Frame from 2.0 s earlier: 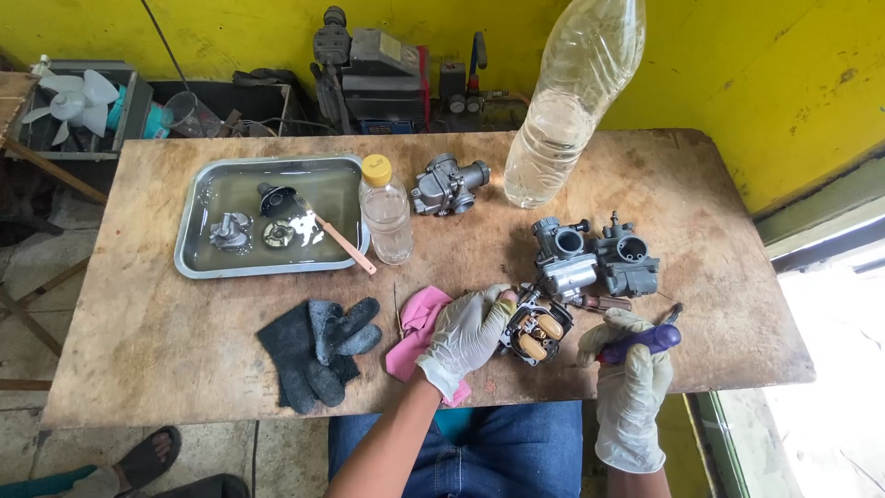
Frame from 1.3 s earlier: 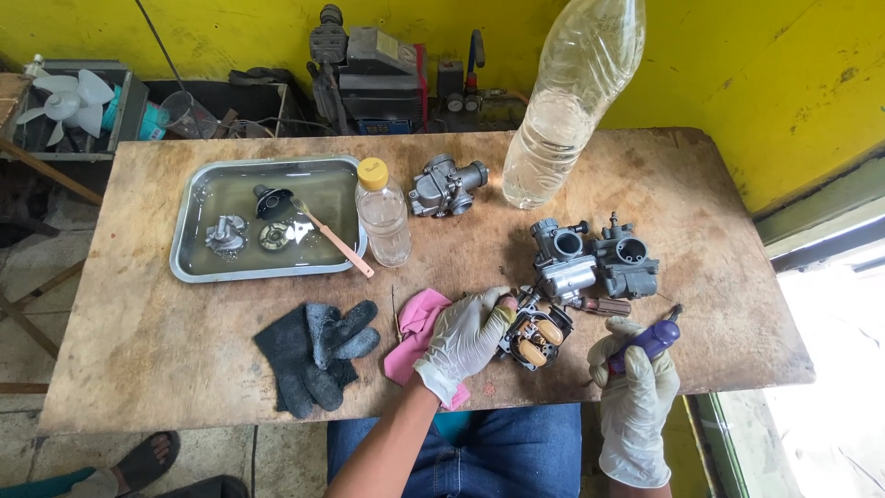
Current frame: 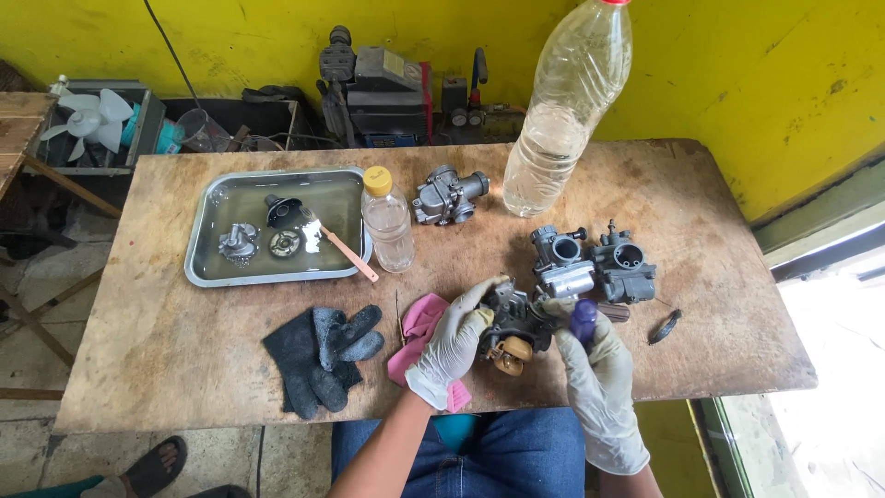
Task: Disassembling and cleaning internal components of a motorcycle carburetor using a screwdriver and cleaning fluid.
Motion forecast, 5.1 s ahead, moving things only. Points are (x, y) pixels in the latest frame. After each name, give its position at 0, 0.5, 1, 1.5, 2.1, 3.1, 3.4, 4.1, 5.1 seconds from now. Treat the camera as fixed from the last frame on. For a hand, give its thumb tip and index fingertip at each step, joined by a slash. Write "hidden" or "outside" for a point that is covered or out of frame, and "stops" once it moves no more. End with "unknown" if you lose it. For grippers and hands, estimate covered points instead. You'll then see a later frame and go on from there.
carburetor body with tan floats: (513, 331) (500, 323) (513, 318) (508, 305) (508, 320) (511, 318) stops
purple-handled screwdriver: (584, 321) (558, 324) (587, 305) (564, 294) (573, 285) (575, 353) (502, 393) (520, 394) (619, 327)
left hand: (483, 311)/(504, 277) (472, 299)/(490, 282) (492, 318)/(502, 275) (478, 300)/(479, 263) (494, 278)/(501, 286) (490, 273)/(497, 297) (489, 275)/(487, 304) (491, 269)/(493, 301) (492, 269)/(498, 301)
right hand: (557, 333)/(558, 305) (533, 337)/(531, 302) (562, 321)/(563, 285) (541, 309)/(543, 270) (546, 294)/(547, 270) (544, 351)/(573, 372) (498, 356)/(503, 340) (516, 346)/(518, 329) (577, 287)/(587, 287)

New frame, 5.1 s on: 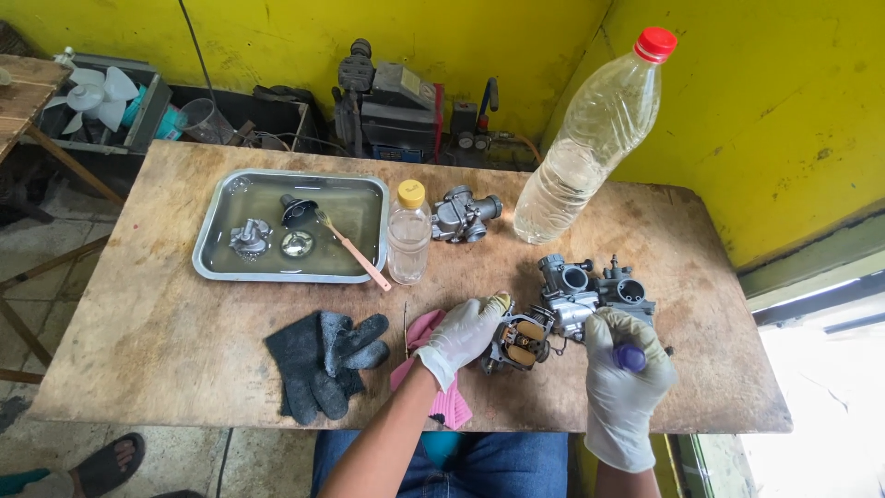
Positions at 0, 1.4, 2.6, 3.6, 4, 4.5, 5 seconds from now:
purple-handled screwdriver: (629, 358) (251, 148) (633, 329) (632, 356) (567, 382) (559, 375) (557, 374)
screwdriver shaft with red collar: hidden hidden hidden hidden (602, 408) (586, 399) (588, 395)
thin black rubber gasket: hidden (230, 180) (247, 210) stops
left hand: (504, 290)/(504, 322) (460, 292)/(459, 284) (506, 296)/(502, 325) (489, 306)/(497, 312) (495, 307)/(498, 319) (492, 308)/(491, 300) (495, 307)/(494, 301)
right hand: (591, 316)/(599, 317) (252, 181)/(264, 167) (620, 358)/(628, 330) (628, 395)/(636, 357) (585, 414)/(587, 378) (579, 405)/(574, 372) (579, 405)/(580, 364)

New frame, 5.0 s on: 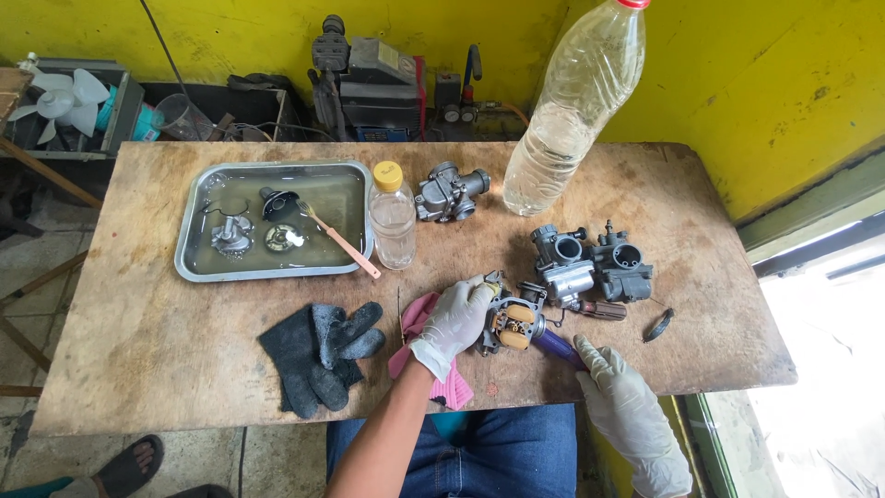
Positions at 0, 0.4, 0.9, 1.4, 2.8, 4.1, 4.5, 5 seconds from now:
carburetor body with tan floats: (513, 322) (513, 320) (514, 318) (514, 317) (519, 312) (502, 304) stops
purple-handled screwdriver: (557, 347) (560, 343) (563, 336) (563, 343) (574, 352) (552, 339) (587, 361) (534, 344)
screwdriver shaft with red collar: (590, 366) (591, 363) (593, 360) (594, 366) hidden hidden (645, 393) (586, 369)
left hand: (488, 287)/(488, 280) (487, 286)/(487, 282) (489, 285)/(490, 307) (489, 284)/(494, 305) (500, 272)/(496, 289) (469, 283)/(465, 265) (478, 295)/(475, 267) (501, 316)/(516, 287)
right hand: (581, 376)/(580, 336) (584, 372)/(580, 335) (578, 361)/(586, 336) (579, 367)/(586, 352) (603, 379)/(596, 350) (579, 369)/(582, 342) (624, 388)/(612, 363) (565, 370)/(560, 340)

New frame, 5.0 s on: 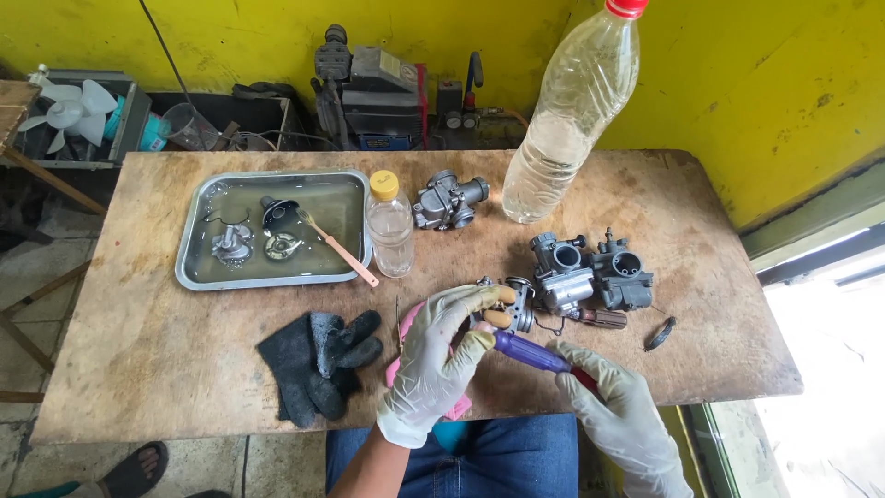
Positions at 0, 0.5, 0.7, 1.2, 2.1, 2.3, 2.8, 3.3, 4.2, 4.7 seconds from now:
carburetor body with tan floats: (505, 307) (505, 307) (505, 307) (505, 307) (505, 307) (505, 307) (505, 307) (505, 307) (489, 321) (474, 337)
purple-handled screwdriver: (528, 353) (475, 327) (475, 328) (474, 331) (474, 331) (486, 335) (467, 334) (475, 338) (492, 298) (495, 281)
screwdriver shaft with red collar: (582, 378) (589, 341) (592, 323) (597, 362) (526, 354) (531, 356) (498, 350) hidden hidden (521, 314)
left hand: (492, 326)/(508, 295) (440, 297)/(457, 305) (439, 297)/(459, 305) (439, 299)/(457, 309) (440, 299)/(452, 307) (460, 303)/(468, 312) (434, 296)/(441, 304) (440, 299)/(439, 318) (446, 299)/(458, 295) (438, 291)/(453, 279)
right hand: (560, 379)/(556, 348) (572, 364)/(551, 359) (596, 364)/(600, 347) (616, 369)/(615, 357) (532, 375)/(534, 330) (537, 367)/(530, 320) (509, 356)/(505, 332) (515, 357)/(513, 350) (491, 340)/(497, 277) (470, 329)/(483, 296)

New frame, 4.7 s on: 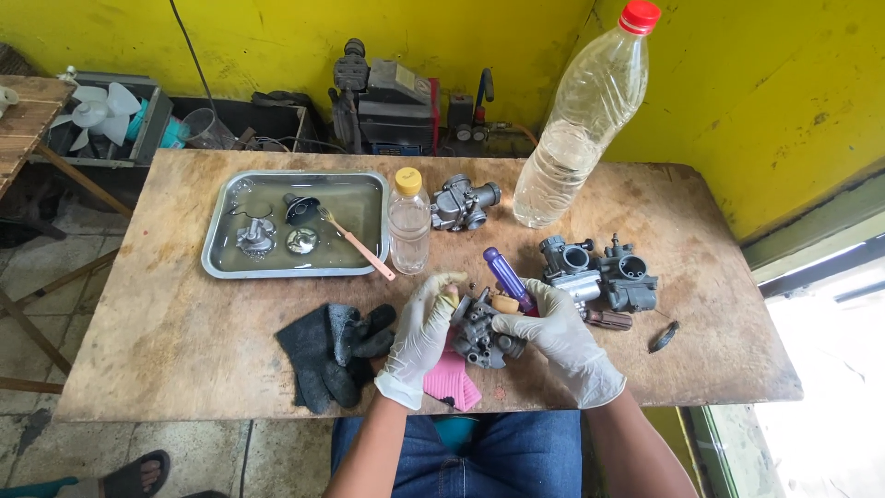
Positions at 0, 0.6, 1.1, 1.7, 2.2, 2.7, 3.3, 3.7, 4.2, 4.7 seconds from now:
carburetor body with tan floats: (485, 329) (496, 316) stops
purple-handled screwdriver: (506, 277) (529, 267) (620, 265) (575, 260) (550, 262) (541, 260) (536, 262) (530, 254) (535, 257) (539, 266)
screwdriver shaft with red collar: (531, 308) (553, 310) (576, 312) (529, 287) (519, 292) (514, 291) (512, 288) (510, 286) (508, 283) (510, 290)
left hand: (454, 283)/(467, 273) (477, 297)/(485, 273) (465, 303)/(479, 278) (468, 301)/(483, 278) (470, 299)/(485, 277) (469, 299)/(482, 278) (476, 294)/(483, 276) (474, 299)/(479, 280) stops
right hand: (481, 321)/(494, 291) (495, 284)/(507, 274) (591, 293)/(594, 262) (538, 279)/(562, 243) (523, 290)/(531, 239) (527, 270)/(565, 210) (571, 237)/(544, 245) (535, 226)/(527, 238) (540, 249)/(546, 223) (521, 265)/(548, 223)

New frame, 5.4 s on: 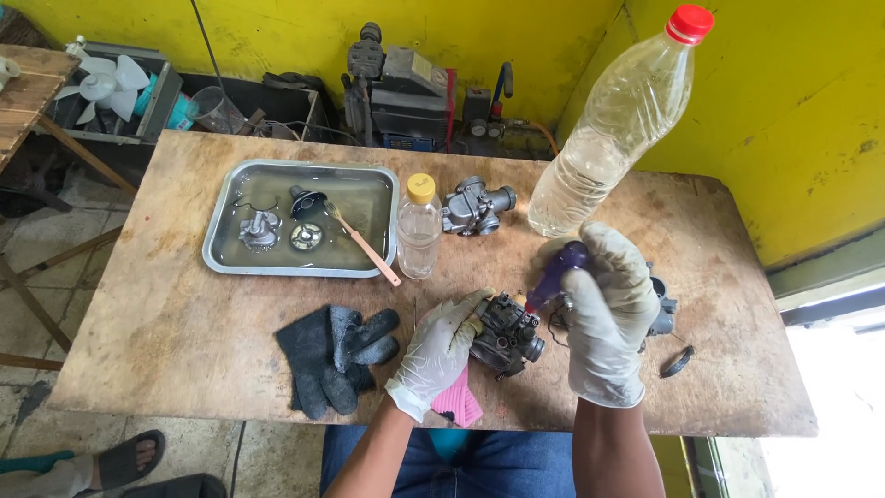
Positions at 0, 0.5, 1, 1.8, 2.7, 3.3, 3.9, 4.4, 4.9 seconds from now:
purple-handled screwdriver: (556, 275) (565, 283) (568, 284) (562, 292) (567, 292) (568, 288) (541, 331) (528, 333) (533, 344)
screwdriver shaft with red collar: (528, 308) (533, 311) (534, 311) (531, 316) (532, 319) (535, 316) (643, 378) (630, 378) hidden
right hand: (557, 275)/(577, 233) (552, 272)/(563, 249) (549, 294)/(585, 251) (535, 295)/(561, 268) (562, 294)/(586, 255) (582, 284)/(586, 249) (515, 346)/(517, 328) (508, 340)/(518, 338) (522, 351)/(530, 359)

